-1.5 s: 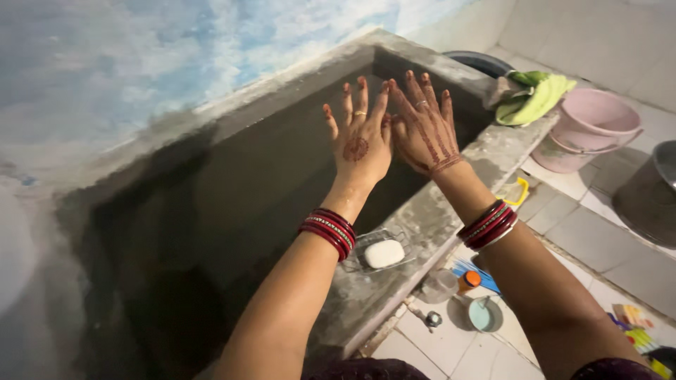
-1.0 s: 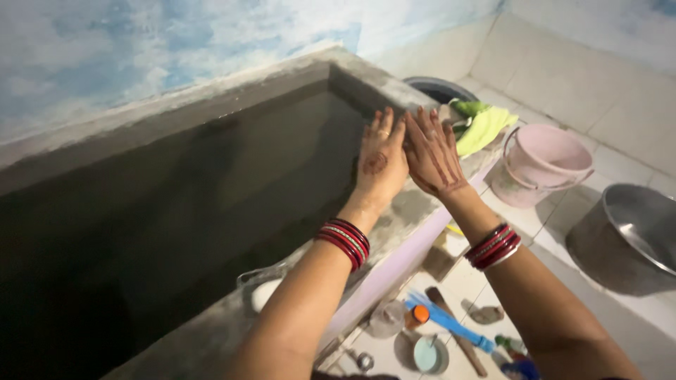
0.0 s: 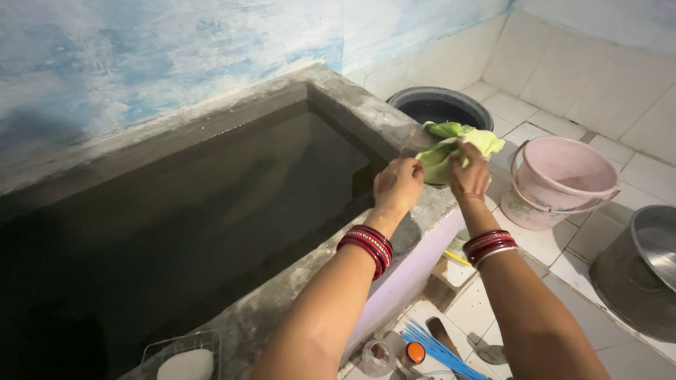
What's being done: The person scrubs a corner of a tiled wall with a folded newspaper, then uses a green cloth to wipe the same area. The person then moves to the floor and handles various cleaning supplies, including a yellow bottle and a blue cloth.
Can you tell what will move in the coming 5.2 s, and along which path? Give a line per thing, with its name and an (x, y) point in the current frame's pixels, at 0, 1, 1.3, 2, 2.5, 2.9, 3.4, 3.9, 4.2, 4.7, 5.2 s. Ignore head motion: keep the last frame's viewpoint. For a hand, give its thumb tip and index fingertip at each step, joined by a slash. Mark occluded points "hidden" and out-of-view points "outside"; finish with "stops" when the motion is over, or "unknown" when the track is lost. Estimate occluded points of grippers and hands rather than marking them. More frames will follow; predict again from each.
green patterned hand towel: (454, 150) (478, 171) (490, 161) (485, 194) (500, 232) (420, 233) (328, 201) (381, 158) (378, 178) (390, 143) (378, 200)
left hand: (421, 168)/(417, 164) (469, 124)/(469, 116) (467, 75)/(459, 61) (586, 12)/outside (524, 158)/(525, 93) (469, 97)/(451, 89) (216, 141)/(215, 110) (182, 73)/(172, 62) (191, 80)/(163, 52) (189, 56)/(194, 67) (207, 92)/(193, 48)
right hand: (454, 155)/(461, 141) (519, 127)/(507, 114) (513, 133)/(503, 119) (623, 114)/(617, 108) (538, 133)/(537, 127) (526, 165)/(530, 141) (522, 141)/(526, 128) (577, 82)/(563, 96) (585, 101)/(594, 99) (590, 103)/(615, 87) (582, 120)/(588, 111)

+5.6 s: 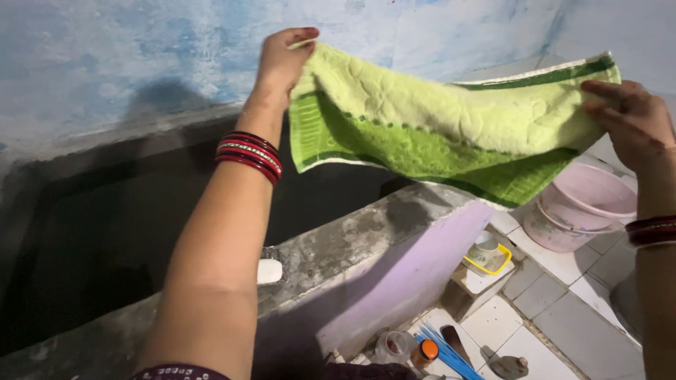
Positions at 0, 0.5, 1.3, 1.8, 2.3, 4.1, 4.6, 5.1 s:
green patterned hand towel: (444, 129) (452, 158) (393, 208) (405, 176) (439, 191) (371, 150) (357, 149) (347, 146)
left hand: (318, 50)/(317, 33) (370, 64)/(367, 52) (449, 77)/(443, 69) (437, 96)/(450, 52) (443, 91)/(447, 69) unknown
right hand: (587, 109)/(587, 92) (561, 117)/(568, 102) (433, 144)/(430, 131) (450, 113)/(444, 114) (457, 102)/(449, 94) (391, 194)/(391, 157) (404, 208)/(394, 191) (429, 184)/(431, 179)

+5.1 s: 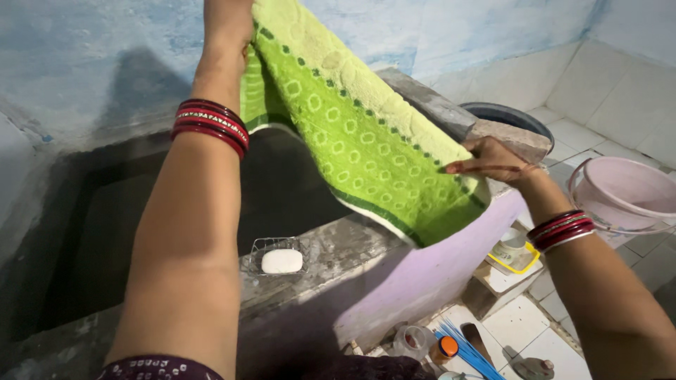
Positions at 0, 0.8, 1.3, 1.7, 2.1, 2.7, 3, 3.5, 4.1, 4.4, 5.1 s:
green patterned hand towel: (364, 132) (330, 95) (222, 83) (110, 48) (58, 37) outside outside outside outside outside outside
left hand: outside (168, 29)/(180, 30) outside outside outside outside outside outside outside outside outside
right hand: (448, 172)/(451, 167) (458, 65)/(463, 55) (333, 19)/(342, 20) outside outside outside outside outside outside outside outside

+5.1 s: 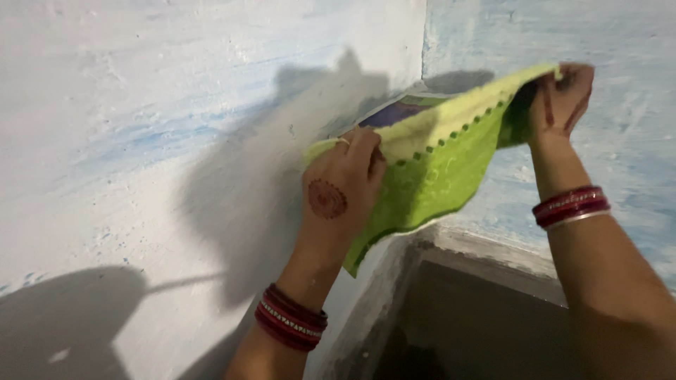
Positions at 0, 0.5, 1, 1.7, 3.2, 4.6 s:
green patterned hand towel: (433, 164) (445, 161) (437, 152) (423, 153) (399, 97) (432, 163)
left hand: (378, 149)/(372, 147) (383, 129)/(382, 127) (372, 137)/(372, 126) (359, 126)/(354, 133) (354, 100)/(362, 123) (396, 197)/(388, 182)
right hand: (549, 73)/(559, 71) (482, 109)/(471, 86) (475, 93)/(462, 77) (444, 173)/(472, 118) (472, 134)/(465, 124) (503, 161)/(486, 163)

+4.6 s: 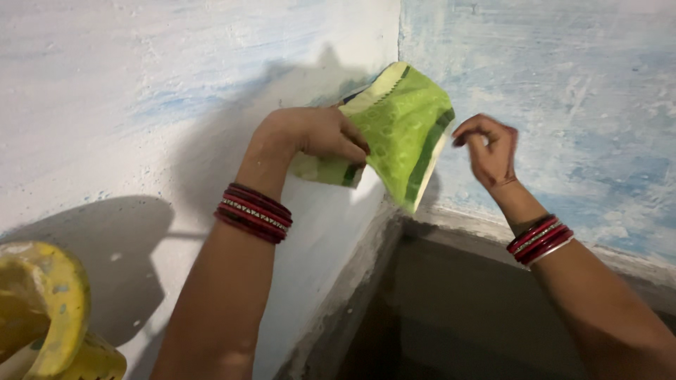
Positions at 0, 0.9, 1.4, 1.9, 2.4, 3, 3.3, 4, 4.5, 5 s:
green patterned hand towel: (399, 129) (401, 140) (386, 135) (388, 133) (386, 131) (385, 138) (394, 142) (390, 133) stops
left hand: (366, 157)/(364, 146) (339, 111)/(337, 125) (337, 80)/(335, 89) (378, 111)/(370, 108) (382, 114)/(368, 98) (396, 100)/(390, 101) (406, 105)/(404, 97) (403, 101)/(400, 94) (399, 99)/(396, 91) (402, 96)/(385, 106)
right hand: (468, 132)/(454, 134) (397, 126)/(391, 112) (390, 113)/(384, 96) (388, 101)/(379, 103) (399, 91)/(401, 80) (409, 91)/(414, 81) (403, 83)/(396, 76) (450, 68)/(459, 79) (459, 88)/(463, 76) (438, 81)/(431, 73)

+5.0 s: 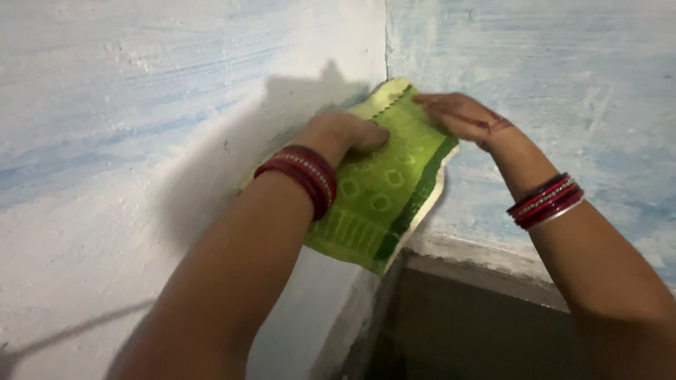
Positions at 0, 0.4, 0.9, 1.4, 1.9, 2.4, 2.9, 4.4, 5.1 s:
green patterned hand towel: (375, 177) (352, 185) (354, 182) (359, 189) (371, 187) (340, 185) (325, 185) (368, 168) (341, 170)
left hand: (383, 131)/(363, 143) (408, 102)/(401, 114) (389, 115)/(359, 120) (393, 114)/(370, 116) (403, 117)/(379, 115) (383, 116)/(373, 124) (387, 105)/(375, 102) (266, 165)/(264, 160) (276, 230)/(262, 196)
right hand: (424, 108)/(414, 99) (414, 124)/(405, 123) (424, 124)/(411, 119) (385, 107)/(377, 102) (419, 69)/(407, 71) (391, 139)/(372, 136) (384, 143)/(365, 135) (350, 292)/(310, 238) (337, 239)/(319, 218)

